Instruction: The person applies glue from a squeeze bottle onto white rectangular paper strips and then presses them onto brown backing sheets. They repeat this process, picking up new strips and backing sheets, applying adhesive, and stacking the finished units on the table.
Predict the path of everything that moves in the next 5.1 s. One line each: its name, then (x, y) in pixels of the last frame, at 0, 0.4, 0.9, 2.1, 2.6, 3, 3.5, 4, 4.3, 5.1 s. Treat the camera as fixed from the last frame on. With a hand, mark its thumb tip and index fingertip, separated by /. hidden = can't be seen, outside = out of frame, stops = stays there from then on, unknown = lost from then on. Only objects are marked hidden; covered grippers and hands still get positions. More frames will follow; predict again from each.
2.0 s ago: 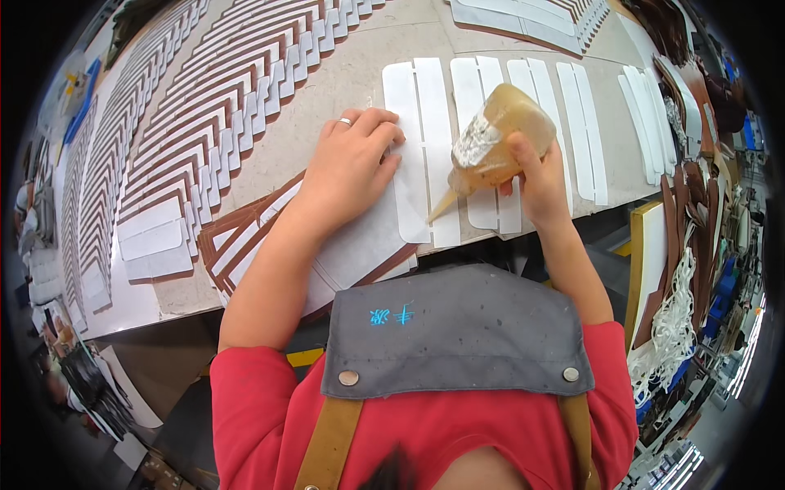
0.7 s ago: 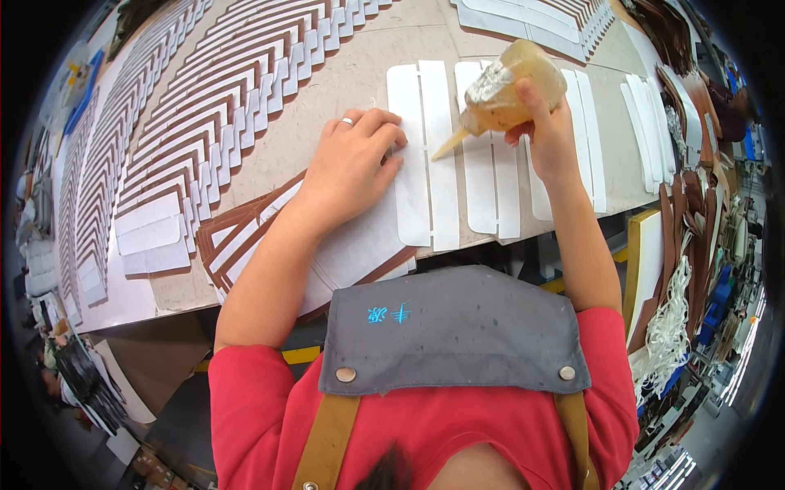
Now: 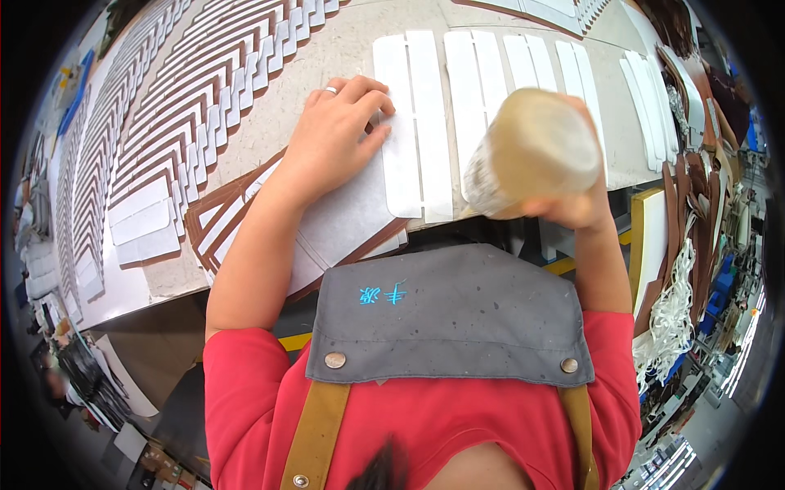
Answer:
glue squeeze bottle: (534, 153) outside (516, 2) (615, 52) (577, 23) (571, 24) (568, 20) (556, 5) (545, 8) (557, 118)
left hand: (379, 127)/(383, 114) (381, 130)/(384, 116) (381, 131)/(385, 117) (372, 135)/(377, 120) (448, 170)/(456, 147) (447, 150)/(460, 132) (442, 150)/(457, 133) (447, 157)/(457, 144) (448, 160)/(453, 148) (444, 156)/(450, 146)
right hand: (516, 217)/(530, 97) outside outside (660, 73)/(607, 39) (609, 25)/(574, 17) (602, 24)/(569, 19) (598, 18)/(570, 15) (572, 1)/(557, 1) (555, 2)/(550, 3) (569, 117)/(561, 99)

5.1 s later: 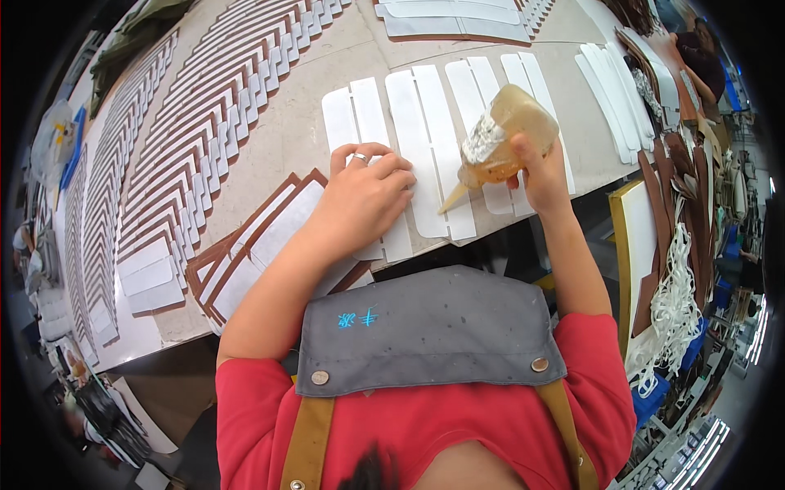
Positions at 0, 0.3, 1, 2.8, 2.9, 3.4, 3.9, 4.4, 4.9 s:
glue squeeze bottle: (505, 137) (528, 91) (495, 49) (505, 29) (513, 37) (528, 109) (570, 100) (531, 27) (552, 79)
right hand: (513, 135)/(510, 115) (553, 87)/(531, 75) (504, 41)/(502, 41) (507, 27)/(524, 20) (515, 33)/(518, 28) (536, 106)/(535, 91) (604, 102)/(563, 84) (534, 20)/(526, 23) (562, 72)/(554, 67)

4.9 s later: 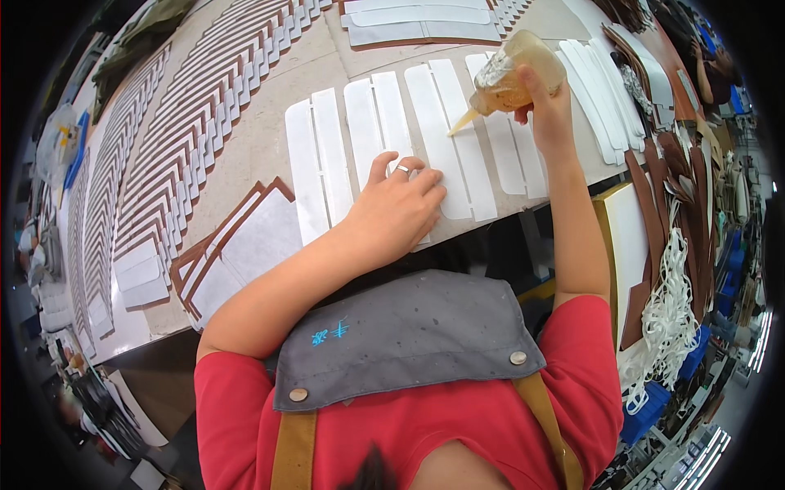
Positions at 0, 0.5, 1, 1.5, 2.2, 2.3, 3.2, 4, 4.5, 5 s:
glue squeeze bottle: (515, 75) (536, 136) (501, 22) (517, 72) (563, 196) (573, 189) (516, 30) (556, 130) (583, 72) (549, 34)
left hand: (428, 215)/(437, 193) (428, 210)/(433, 194) (429, 212)/(435, 195) (428, 210)/(435, 193) (427, 207)/(433, 192) (429, 206)/(432, 192) (432, 212)/(435, 196) (427, 208)/(433, 193) (451, 187)/(450, 176) (480, 183)/(485, 162)
right hand: (522, 65)/(520, 63) (554, 127)/(539, 113) (503, 14)/(498, 18) (525, 64)/(521, 61) (530, 241)/(578, 147) (554, 229)/(592, 144) (511, 30)/(537, 24) (561, 125)/(565, 109) (598, 71)/(585, 61) (550, 25)/(546, 28)

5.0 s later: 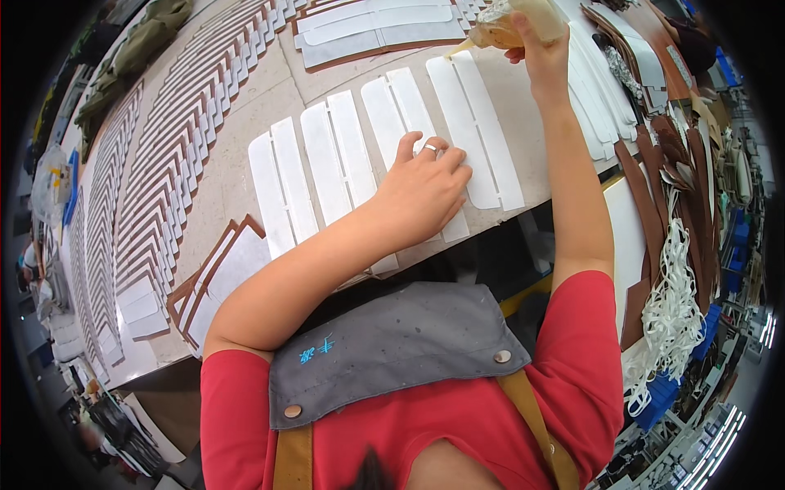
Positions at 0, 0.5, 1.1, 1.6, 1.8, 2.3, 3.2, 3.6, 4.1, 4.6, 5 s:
glue squeeze bottle: (515, 23) (541, 70) (578, 129) (524, 22) (522, 23) (552, 81) (618, 146) (526, 33) (544, 39) (575, 97) (595, 155)
left hand: (453, 196)/(457, 173) (453, 194)/(458, 171) (455, 191)/(459, 168) (454, 194)/(457, 171) (455, 194)/(456, 173) (454, 192)/(458, 170) (454, 190)/(458, 169) (456, 191)/(458, 171) (456, 191)/(458, 171) (452, 187)/(457, 168) (454, 179)/(458, 163)
right hand: (513, 13)/(512, 16) (549, 62)/(544, 62) (601, 124)/(582, 109) (525, 10)/(522, 17) (522, 12)/(520, 18) (559, 76)/(557, 71) (617, 163)/(645, 126) (521, 30)/(540, 17) (542, 29)/(540, 30) (583, 92)/(587, 86) (607, 153)/(607, 140)

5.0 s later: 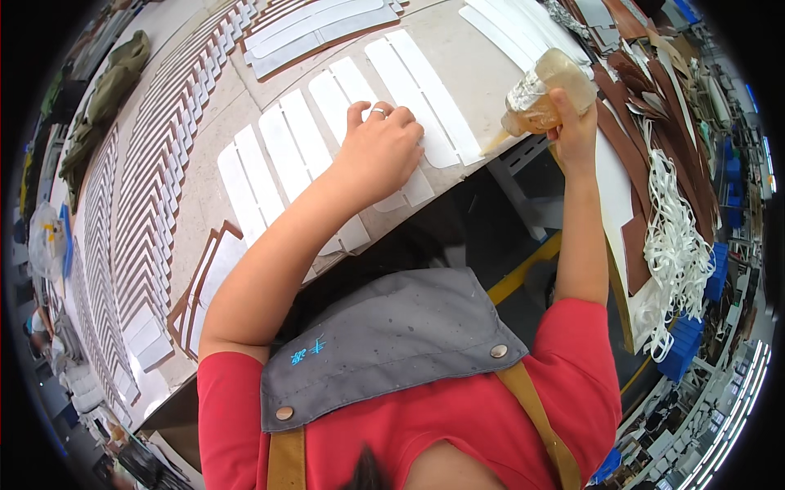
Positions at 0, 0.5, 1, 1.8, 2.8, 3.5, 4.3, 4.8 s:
glue squeeze bottle: (548, 96) (535, 84) (525, 84) (504, 86) stops
white slotted paper strip: (249, 187) (249, 187) (261, 207) (175, 281) (230, 306) (232, 304) (226, 307) (222, 306)
left hand: (411, 150)/(412, 134) (277, 236)/(266, 222) (292, 278)/(289, 265) (168, 353)/(155, 342) (235, 363)/(218, 347) (232, 360)/(219, 344) (221, 363)/(218, 346) (205, 356)/(201, 348)
right hand: (555, 87)/(556, 78) (519, 62)/(538, 37) (426, 70)/(428, 44) (220, 201)/(224, 160) (279, 249)/(264, 240) (280, 245)/(264, 237) (272, 255)/(250, 239) (252, 218)/(234, 206)

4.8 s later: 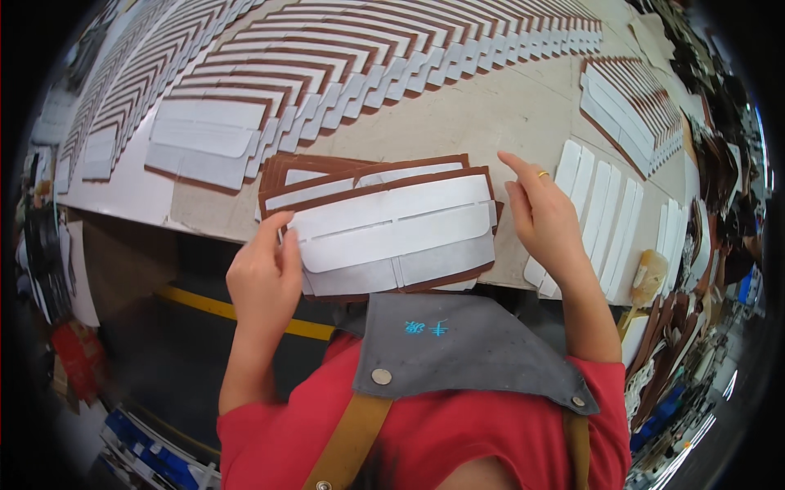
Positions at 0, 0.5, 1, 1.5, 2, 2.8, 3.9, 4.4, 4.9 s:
white slotted paper strip: (395, 220) (388, 223) (391, 226) (400, 222) (383, 224) (396, 209) (409, 179) (405, 176) (404, 175)
brown backing sheet with white lining: (399, 262) (399, 262) (399, 262) (399, 262) (399, 262) (396, 253) (410, 226) (407, 222) (401, 220)
left hand: (289, 238)/(289, 223) (367, 252)/(363, 248) (364, 250)/(381, 227) (386, 262)/(399, 230) (357, 261)/(333, 203) (295, 207)/(272, 164) (301, 165)/(287, 136) (300, 164)/(291, 132) (302, 162)/(288, 130)
right hand: (508, 194)/(502, 165) (412, 193)/(407, 179) (411, 199)/(408, 193) (407, 191)/(407, 183) (409, 189)/(411, 179) (437, 180)/(446, 163) (514, 171)/(514, 180) (504, 170)/(498, 176) (500, 173)/(505, 186)

